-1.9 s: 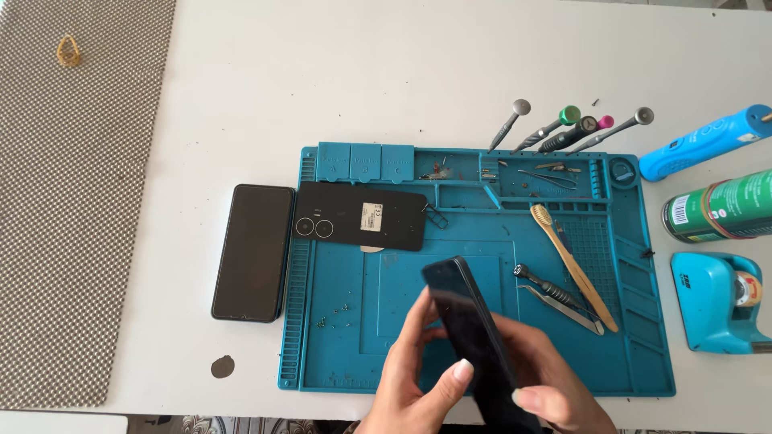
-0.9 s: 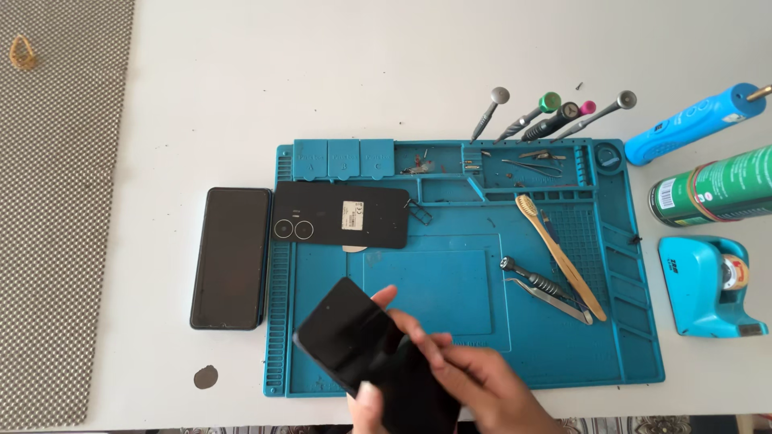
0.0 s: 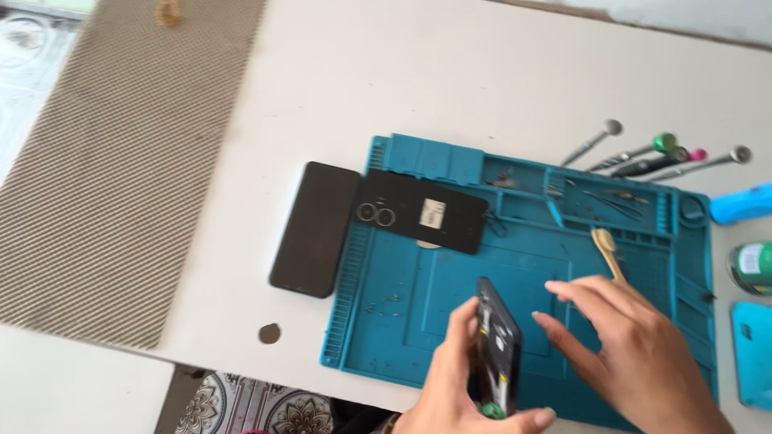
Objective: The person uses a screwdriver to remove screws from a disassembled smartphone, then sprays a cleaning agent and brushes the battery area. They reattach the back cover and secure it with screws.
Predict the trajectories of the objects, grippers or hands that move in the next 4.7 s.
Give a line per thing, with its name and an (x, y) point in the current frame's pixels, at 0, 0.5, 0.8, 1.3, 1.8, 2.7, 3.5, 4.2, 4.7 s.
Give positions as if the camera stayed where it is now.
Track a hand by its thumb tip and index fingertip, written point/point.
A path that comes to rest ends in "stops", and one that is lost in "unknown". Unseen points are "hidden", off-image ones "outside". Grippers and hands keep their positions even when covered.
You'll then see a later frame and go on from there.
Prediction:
black smartphone with open back: (498, 356) (483, 351) (483, 350) (467, 354) (466, 358) (471, 341) (499, 361) stops
black phone back cover: (421, 212) (411, 204) (422, 191) (405, 205) (436, 228) stops
metal opening pick: (428, 245) (428, 245) (428, 245) hidden hidden hidden (538, 367) (544, 368) (547, 371)
left hand: (544, 414)/(491, 295) (523, 400)/(480, 292) (525, 404)/(479, 296) (520, 402)/(470, 294) (518, 394)/(465, 297) (478, 341)/(473, 288) (508, 355)/(486, 301) (511, 361)/(483, 303) (514, 363)/(476, 298)
right hand: (549, 323)/(556, 285) (425, 249)/(405, 217) (450, 220)/(431, 205) (432, 231)/(454, 225) (516, 263)/(520, 263) (555, 392)/(554, 375) (535, 367)/(534, 358) (536, 363)/(532, 370) (535, 364)/(533, 368)

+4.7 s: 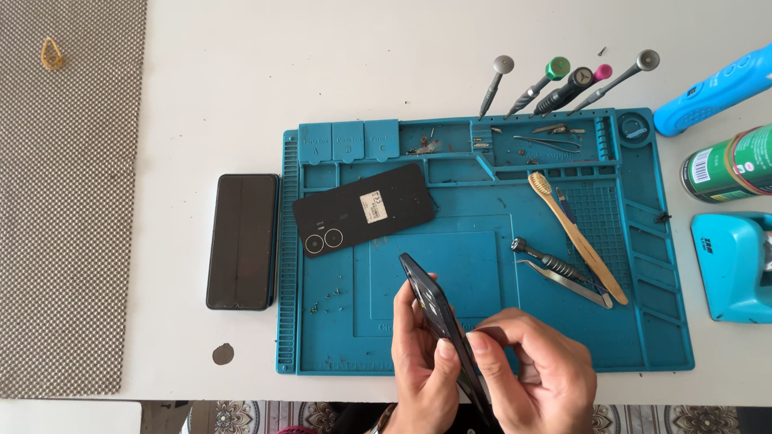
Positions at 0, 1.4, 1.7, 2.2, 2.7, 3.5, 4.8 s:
black smartphone with open back: (448, 338) (449, 337) (445, 340) (447, 340) (448, 340) (422, 338) (443, 340)
metal opening pick: (490, 338) (489, 349) (478, 345) (482, 325) (482, 326) (491, 302) (491, 294)
left hand: (453, 337)/(422, 273) (445, 332)/(429, 273) (430, 331)/(436, 274) (442, 340)/(424, 276) (439, 343)/(426, 276) (420, 336)/(426, 282) (446, 329)/(448, 315)
right hand: (478, 333)/(479, 336) (476, 345)/(474, 347) (464, 339)/(464, 345) (467, 315)/(466, 319) (465, 318)/(461, 316) (511, 312)/(495, 272) (583, 144)/(604, 129)

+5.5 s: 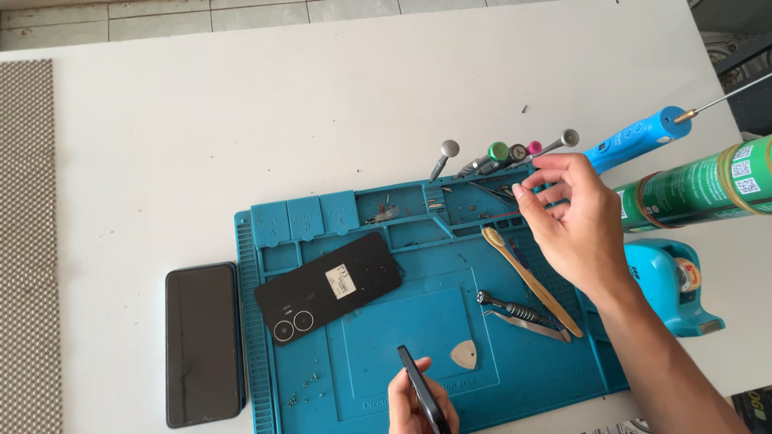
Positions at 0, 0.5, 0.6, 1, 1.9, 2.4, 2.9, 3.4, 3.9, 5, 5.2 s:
black smartphone with open back: (426, 398) (435, 396) (437, 397) (437, 398) (438, 398) (437, 398) (437, 395) (445, 399) (441, 399) (429, 404) (427, 402)
dark ribbed precision screwdriver: (502, 160) (502, 160) (502, 160) (502, 160) (539, 158) (555, 240) (541, 425) (546, 422) (515, 183) (506, 169) (506, 169)
pink-capped screwdriver: (530, 151) (524, 134) (527, 129) (520, 130) (518, 147) stops
left hand: (405, 378)/(426, 358) (438, 384)/(427, 354) (449, 402)/(426, 353) (450, 400)/(427, 354) (439, 383)/(429, 356) (443, 419)/(421, 350) (446, 411)/(406, 350) (460, 412)/(414, 349) (456, 417)/(414, 351) (443, 418)/(405, 352) (441, 416)/(405, 352)
right hand: (517, 190)/(535, 163) (478, 173)/(485, 179) (478, 170)/(486, 174) (477, 172)/(488, 170) (507, 169)/(500, 168) (529, 244)/(525, 223) (504, 414)/(501, 389) (513, 412)/(514, 391) (491, 184)/(490, 168) (515, 293)/(526, 290) (514, 345)/(515, 320)

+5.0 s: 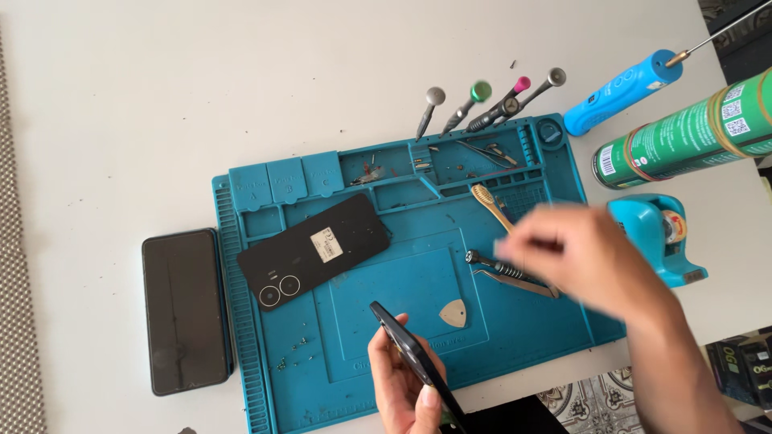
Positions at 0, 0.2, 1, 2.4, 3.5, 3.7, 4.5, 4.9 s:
black smartphone with open back: (420, 366) (418, 364) (431, 350) (435, 365) (436, 366) (435, 367) stops
curved metal tweezers: (519, 283) (519, 283) (490, 353) (479, 328) (477, 328) (476, 332) (478, 349) (474, 339)
left hand: (433, 378)/(396, 319) (431, 376)/(396, 318) (452, 361)/(398, 308) (458, 356)/(410, 318) (462, 352)/(420, 316) (459, 353)/(418, 319) (452, 365)/(407, 328) (453, 361)/(410, 330)
right hand: (505, 254)/(515, 252) (503, 306)/(505, 282) (479, 365)/(484, 337) (485, 337)/(468, 305) (484, 341)/(463, 307) (485, 344)/(465, 308) (480, 354)/(475, 322) (477, 346)/(473, 319)

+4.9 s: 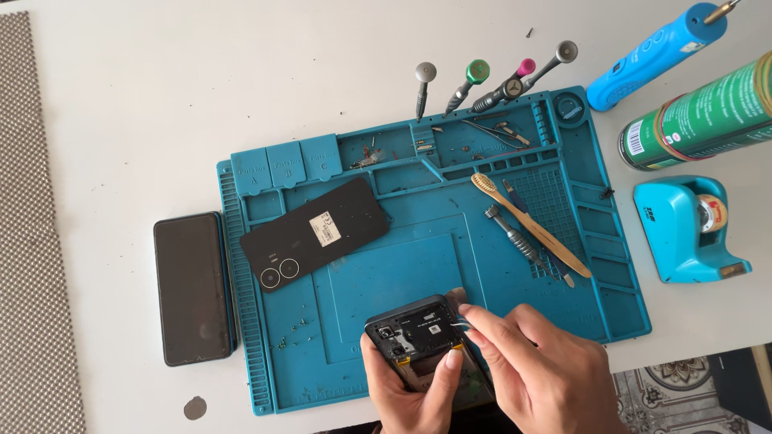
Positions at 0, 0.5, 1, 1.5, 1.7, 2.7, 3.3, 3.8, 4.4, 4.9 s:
black smartphone with open back: (429, 359) (429, 370) (409, 366) (427, 357) (431, 359) (445, 359) (445, 364) (444, 370) (441, 372) (434, 365)
black phone back cover: (314, 234) (314, 234) (314, 234) (314, 234) (314, 234) (314, 234) (314, 234) (314, 234) (298, 159) (308, 184)
curved metal tweezers: (473, 330) (474, 344) (526, 334) hidden hidden (521, 278) stops
left hand: (452, 350)/(409, 315) (434, 355)/(399, 325) (398, 355)/(392, 326) (415, 361)/(402, 327) (423, 361)/(407, 324) (435, 353)/(427, 319) (438, 356)/(435, 326) (433, 362)/(438, 336) (430, 364)/(433, 337) (423, 364)/(425, 338)
right hand: (474, 338)/(471, 309) (490, 344)/(492, 332) (499, 332)/(501, 342) (477, 274)/(489, 266) (471, 270)/(481, 259) outside unknown

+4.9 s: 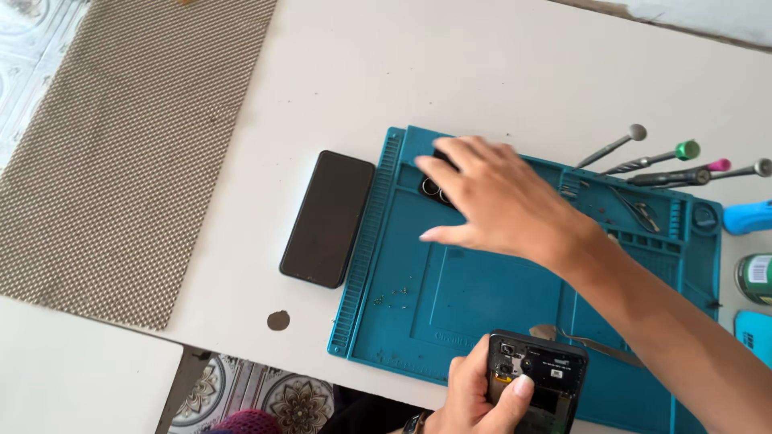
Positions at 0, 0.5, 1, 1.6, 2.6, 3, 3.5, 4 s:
black smartphone with open back: (533, 386) (516, 355) (513, 377) (477, 378) (489, 360) (478, 365) (465, 366) (485, 362)
metal opening pick: (543, 333) (543, 333) (543, 333) (543, 333) (543, 333) (543, 333) (532, 341) (525, 341)
left hand: (524, 380)/(527, 359) (505, 377)/(497, 357) (505, 381)/(505, 348) (472, 372)/(463, 326) (489, 372)/(453, 307) (480, 359)/(475, 283) (414, 328)/(463, 293) (452, 339)/(461, 291)
right hand: (429, 243)/(425, 158) (335, 272)/(263, 231) (349, 255)/(292, 215) (560, 365)/(552, 331) (526, 426)/(532, 372) (529, 388)/(533, 359) (529, 363)/(535, 334) (528, 364)/(531, 339)

